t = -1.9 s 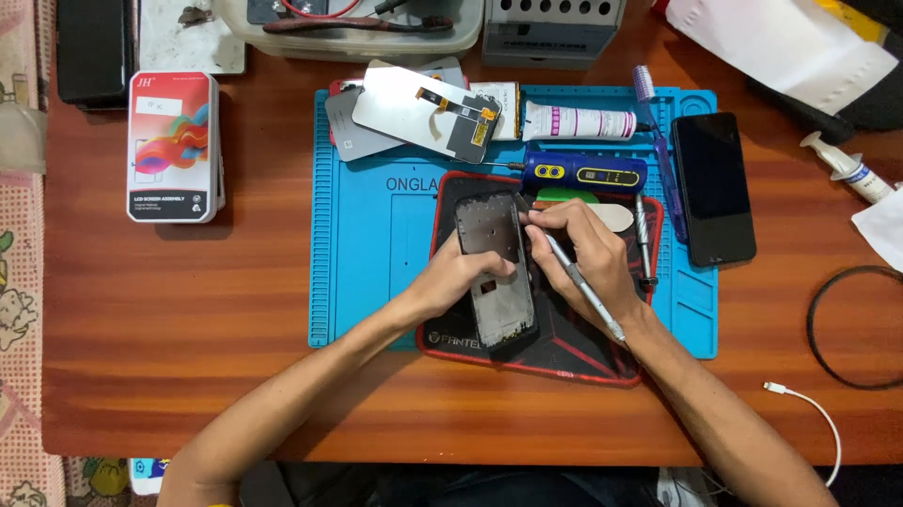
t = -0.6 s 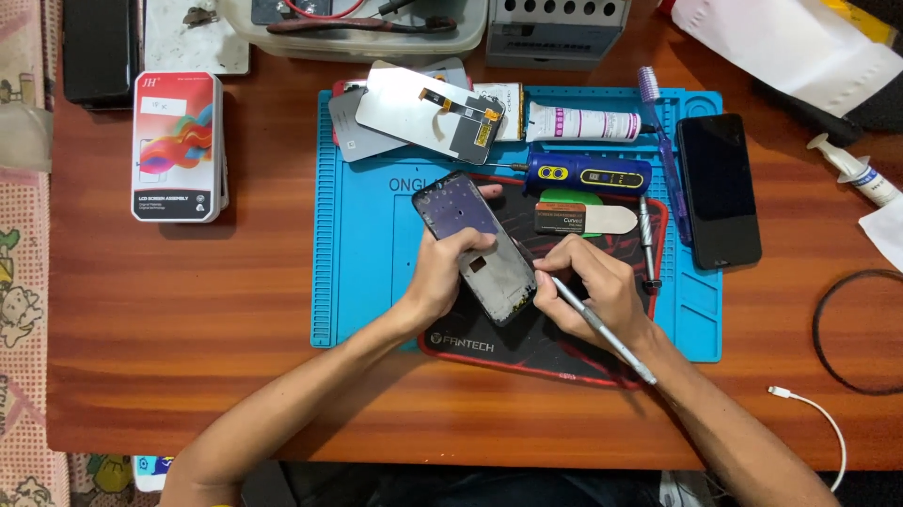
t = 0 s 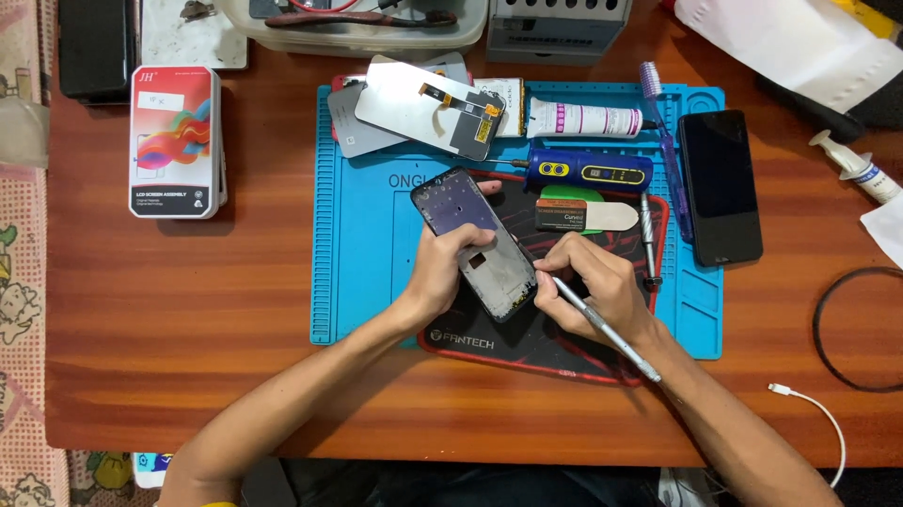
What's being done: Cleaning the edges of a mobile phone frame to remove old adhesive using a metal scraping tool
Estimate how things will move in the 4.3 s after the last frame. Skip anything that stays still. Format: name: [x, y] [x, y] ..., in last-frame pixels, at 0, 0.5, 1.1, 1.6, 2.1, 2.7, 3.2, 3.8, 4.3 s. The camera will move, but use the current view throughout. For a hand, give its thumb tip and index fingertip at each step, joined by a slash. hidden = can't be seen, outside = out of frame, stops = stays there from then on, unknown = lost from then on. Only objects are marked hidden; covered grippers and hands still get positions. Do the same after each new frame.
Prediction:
black and gray phone frame: [474, 246] [476, 245] [490, 261] [497, 268] [495, 263] [495, 267] stops
silver metal scraping tool: [598, 321] [599, 320] [575, 294] stops
left hand: [496, 213]/[490, 204] [495, 219]/[497, 199] [504, 246]/[518, 196] [525, 250]/[535, 226] [517, 253]/[533, 208] [520, 255]/[537, 214] [519, 253]/[538, 212] [523, 245]/[525, 239] [528, 251]/[533, 237]
right hand: [535, 269]/[541, 268] [536, 269]/[540, 267] [529, 248]/[531, 246] [525, 235]/[530, 231] stops

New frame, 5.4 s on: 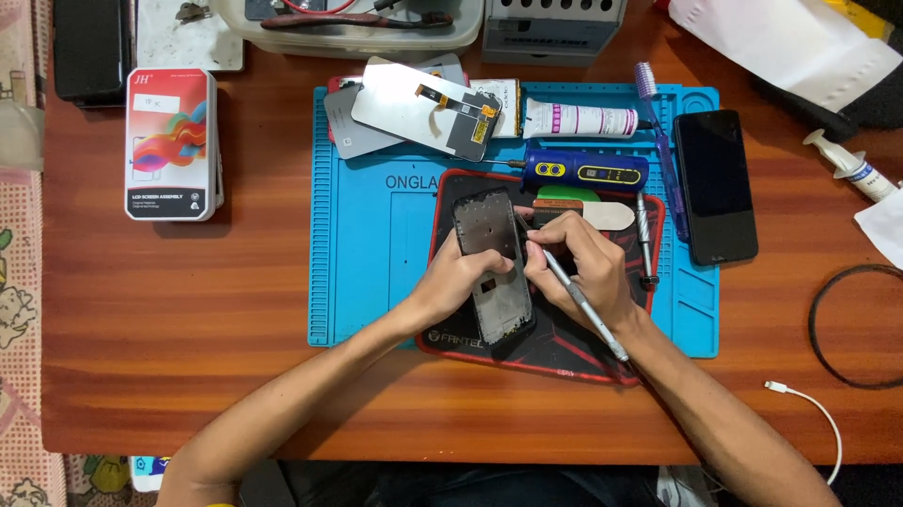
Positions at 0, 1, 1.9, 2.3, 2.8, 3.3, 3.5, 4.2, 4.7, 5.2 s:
black and gray phone frame: [494, 269] [494, 269] [494, 270] [494, 272] [493, 268] [494, 268] [494, 269] [480, 255] [491, 266] [482, 257]
silver metal scraping tool: [573, 290] [573, 292] [575, 289] [572, 282] [576, 300] [577, 299] [577, 295] [599, 330] [573, 298] [578, 311]
left hand: [519, 251]/[538, 218] [521, 248]/[533, 224] [521, 251]/[533, 234] [524, 244]/[518, 234] [525, 248]/[526, 226] [520, 250]/[534, 215] [520, 257]/[537, 213] [493, 242]/[502, 189] [512, 254]/[522, 204] [504, 246]/[511, 200]
right hand: [529, 241]/[533, 240] [526, 241]/[532, 240] [533, 237]/[537, 238] [529, 235]/[533, 232] [530, 253]/[536, 252] [530, 248]/[535, 249] [530, 245]/[536, 244] [536, 281]/[543, 283] [527, 252]/[530, 250] [526, 267]/[533, 266]

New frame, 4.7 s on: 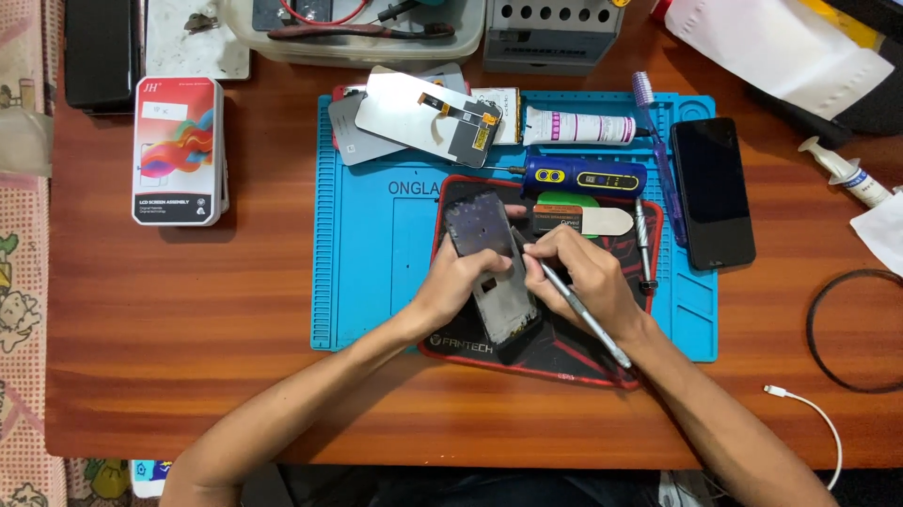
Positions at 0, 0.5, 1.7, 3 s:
silver metal scraping tool: [573, 301] [578, 315] [578, 302] [617, 318]
left hand: [513, 258]/[523, 210] [505, 251]/[512, 206] [517, 257]/[527, 203] [530, 281]/[543, 226]
right hand: [528, 256]/[530, 255] [527, 271]/[533, 270] [531, 258]/[530, 255] [563, 261]/[564, 259]

